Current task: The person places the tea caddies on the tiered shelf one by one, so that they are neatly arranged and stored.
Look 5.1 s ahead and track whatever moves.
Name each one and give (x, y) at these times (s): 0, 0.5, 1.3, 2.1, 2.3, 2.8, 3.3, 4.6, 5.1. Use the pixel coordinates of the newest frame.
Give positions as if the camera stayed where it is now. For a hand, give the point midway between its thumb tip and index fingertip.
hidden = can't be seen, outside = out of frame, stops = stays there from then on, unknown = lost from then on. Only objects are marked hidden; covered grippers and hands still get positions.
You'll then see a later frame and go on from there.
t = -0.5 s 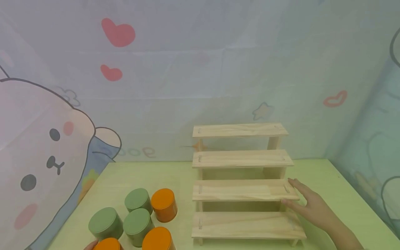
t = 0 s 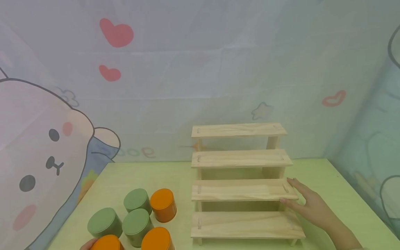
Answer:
orange tea caddy: hidden (109, 234) (139, 193) (189, 163) (200, 157) (223, 144) (242, 140) (260, 144) (261, 144)

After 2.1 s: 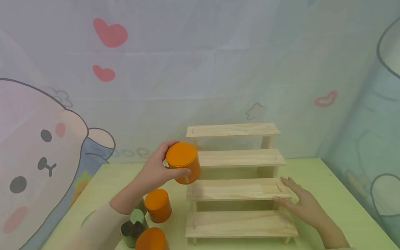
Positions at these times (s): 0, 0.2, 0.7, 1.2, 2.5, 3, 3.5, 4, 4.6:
orange tea caddy: (184, 162) (195, 156) (218, 144) (236, 139) (254, 143) stops
left hand: (185, 154) (194, 148) (216, 137) (233, 133) (251, 136) (252, 136) (251, 135) (243, 137) (222, 146)

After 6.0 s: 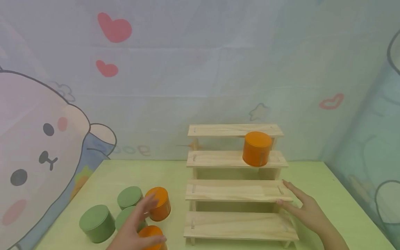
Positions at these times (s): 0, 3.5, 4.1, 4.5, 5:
orange tea caddy: (152, 239) (153, 240) (156, 235) (159, 228) (170, 209)
left hand: (163, 207) (152, 232) (154, 225) (159, 216) (168, 199)

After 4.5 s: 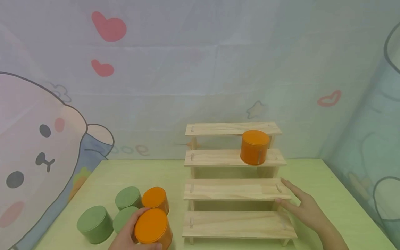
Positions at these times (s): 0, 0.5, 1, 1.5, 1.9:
orange tea caddy: (154, 228) (162, 210) (174, 185) (186, 163) hidden
left hand: (158, 216) (166, 199) (178, 176) (187, 155) unknown

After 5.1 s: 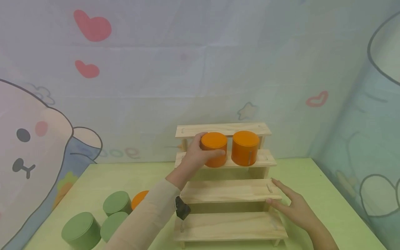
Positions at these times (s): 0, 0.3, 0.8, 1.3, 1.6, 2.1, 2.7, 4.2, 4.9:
green tea caddy: (112, 225) (112, 225) (112, 225) (112, 225) (112, 225) (112, 225) (112, 225) (119, 231) (119, 231)
left hand: (215, 141) (214, 140) (210, 140) (195, 143) (181, 145) (157, 154) (131, 179) (117, 212) (120, 216)

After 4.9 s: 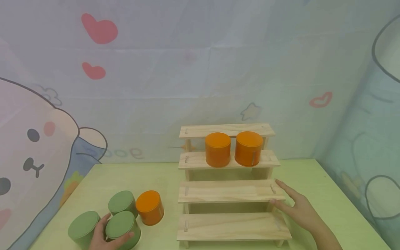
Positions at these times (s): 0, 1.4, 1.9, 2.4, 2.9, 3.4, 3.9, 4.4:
green tea caddy: (123, 230) (122, 232) (131, 230) (146, 218) (168, 207) (193, 194) (213, 188) (229, 186)
left hand: (124, 215) (124, 219) (134, 214) (147, 203) (168, 194) (193, 184) (211, 178) (226, 177)

